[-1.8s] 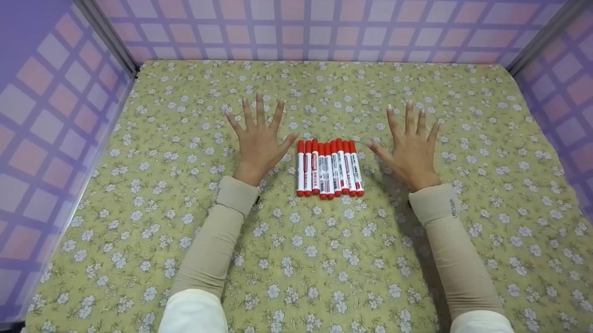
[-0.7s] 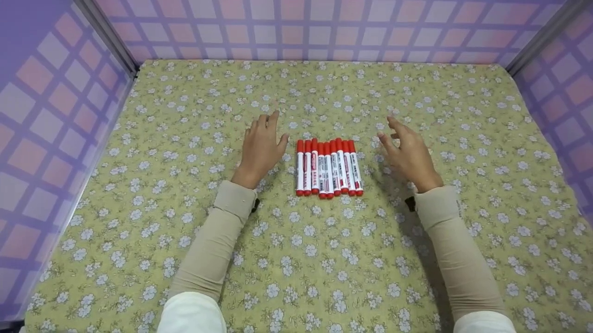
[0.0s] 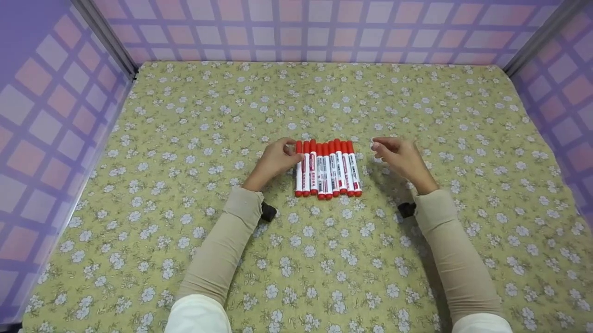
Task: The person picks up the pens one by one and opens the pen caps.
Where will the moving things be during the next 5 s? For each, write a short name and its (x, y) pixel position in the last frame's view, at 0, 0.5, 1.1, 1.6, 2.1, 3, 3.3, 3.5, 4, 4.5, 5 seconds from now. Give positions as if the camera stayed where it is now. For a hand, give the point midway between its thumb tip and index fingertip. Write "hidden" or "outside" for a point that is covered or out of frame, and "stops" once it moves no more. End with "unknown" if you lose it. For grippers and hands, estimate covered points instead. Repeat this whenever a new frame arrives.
white marker pen with red end: (299, 173) (299, 172) (297, 172) (296, 173) (293, 172) (304, 153) (313, 154) (318, 155) (323, 158) stops
red marker cap: (299, 147) (300, 147) (300, 148) (301, 148) (302, 146) (321, 146) (330, 150) (336, 153) (340, 157) stops
left hand: (297, 145) (299, 152) (300, 159) (300, 158) (298, 152) (310, 144) (319, 148) (324, 153) (331, 155) stops
right hand: (369, 139) (366, 144) (365, 147) (364, 148) (362, 148) (349, 148) (343, 149) (339, 151) (332, 156) stops

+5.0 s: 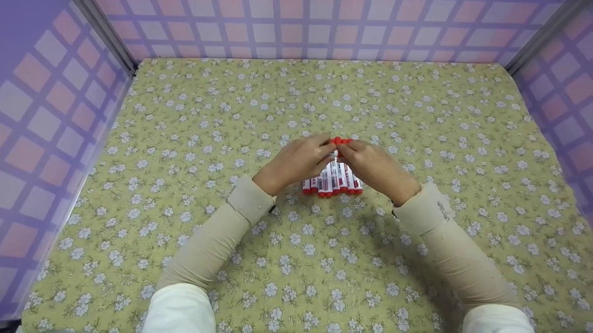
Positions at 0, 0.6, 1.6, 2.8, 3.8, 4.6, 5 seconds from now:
white marker pen with red end: (328, 156) (329, 157) (330, 157) (309, 151) (236, 137) (190, 134) (175, 147)
left hand: (332, 150) (333, 152) (333, 154) (311, 150) (242, 135) (198, 130) (183, 135)

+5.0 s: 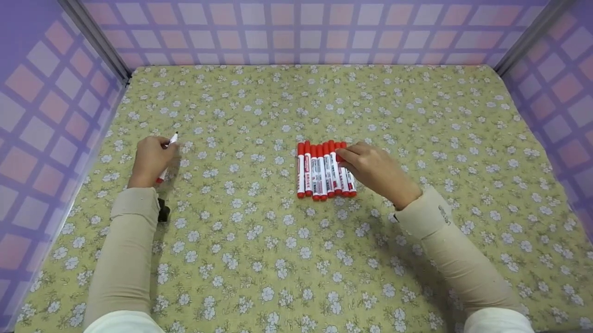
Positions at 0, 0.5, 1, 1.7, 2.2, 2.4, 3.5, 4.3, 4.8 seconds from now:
white marker pen with red end: (169, 154) (167, 165) stops
red marker cap: (340, 157) (339, 159) (340, 159) (342, 158) (351, 150) (356, 147) (402, 130) (421, 130) (425, 134)
left hand: (177, 142) (171, 145) (173, 150) (169, 145) (172, 138) (182, 135) (273, 153) (296, 157) (300, 161)
right hand: (334, 156) (334, 158) (335, 158) (338, 157) (345, 150) (350, 147) (395, 129) (414, 129) (418, 133)

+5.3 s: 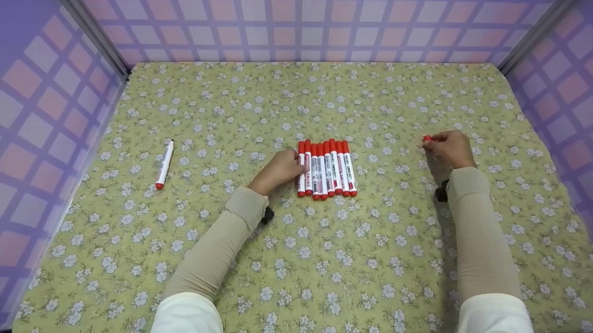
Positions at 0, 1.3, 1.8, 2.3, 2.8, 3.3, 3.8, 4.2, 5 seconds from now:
white marker pen with red end: (301, 172) (298, 172) (297, 171) (291, 165) (288, 160) (295, 152) (300, 153) (305, 155) (310, 157)
red marker cap: (301, 147) (300, 147) (301, 146) (307, 144) (310, 143) (315, 146) (320, 150) (326, 153) (329, 155)
left hand: (301, 161) (299, 160) (298, 159) (295, 151) (294, 148) (300, 147) (306, 151) (311, 152) (315, 154)
right hand: (422, 137) (421, 138) (424, 138) (428, 135) (415, 127) (383, 131) (346, 146) (330, 153) (321, 156)

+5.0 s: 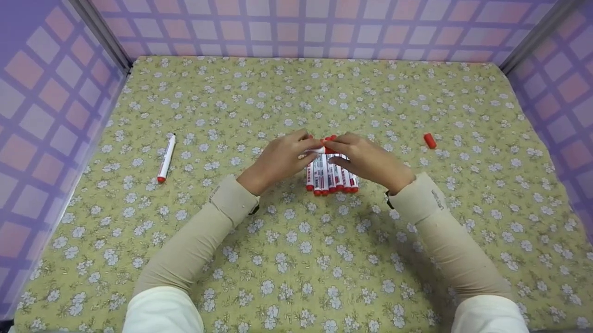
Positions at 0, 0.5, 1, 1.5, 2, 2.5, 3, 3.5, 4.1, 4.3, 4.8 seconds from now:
white marker pen with red end: (313, 152) (318, 155) (318, 156) (318, 157) (318, 158) (318, 157) (317, 157) (314, 155) (296, 148) (288, 141) (256, 131)
left hand: (318, 149) (320, 152) (319, 152) (320, 156) (321, 155) (321, 155) (320, 155) (314, 155) (301, 147) (291, 141) (261, 125)

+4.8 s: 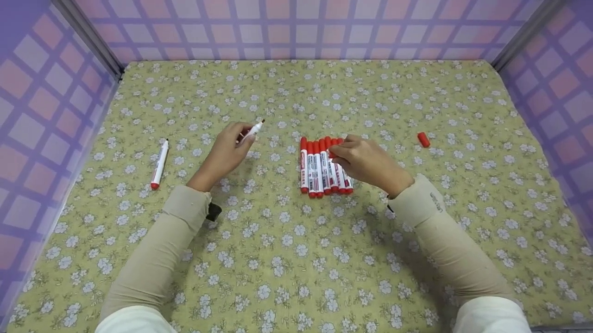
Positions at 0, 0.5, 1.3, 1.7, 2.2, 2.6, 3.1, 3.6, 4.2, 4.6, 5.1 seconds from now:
white marker pen with red end: (248, 135) (221, 132) (178, 132) (165, 140) (153, 148) (151, 154) (153, 158) (152, 160) (150, 165) (151, 167) hidden
red marker cap: (333, 154) (334, 155) (337, 156) (337, 157) (337, 157) (338, 157) (339, 157) (339, 157) (342, 154) (348, 147) (366, 135)
left hand: (254, 129) (225, 125) (181, 126) (168, 131) (154, 138) (152, 143) (154, 147) (154, 148) (153, 147) (154, 144) (174, 139)
right hand: (328, 155) (328, 155) (331, 155) (332, 155) (333, 157) (332, 156) (333, 156) (334, 156) (337, 155) (343, 147) (360, 133)

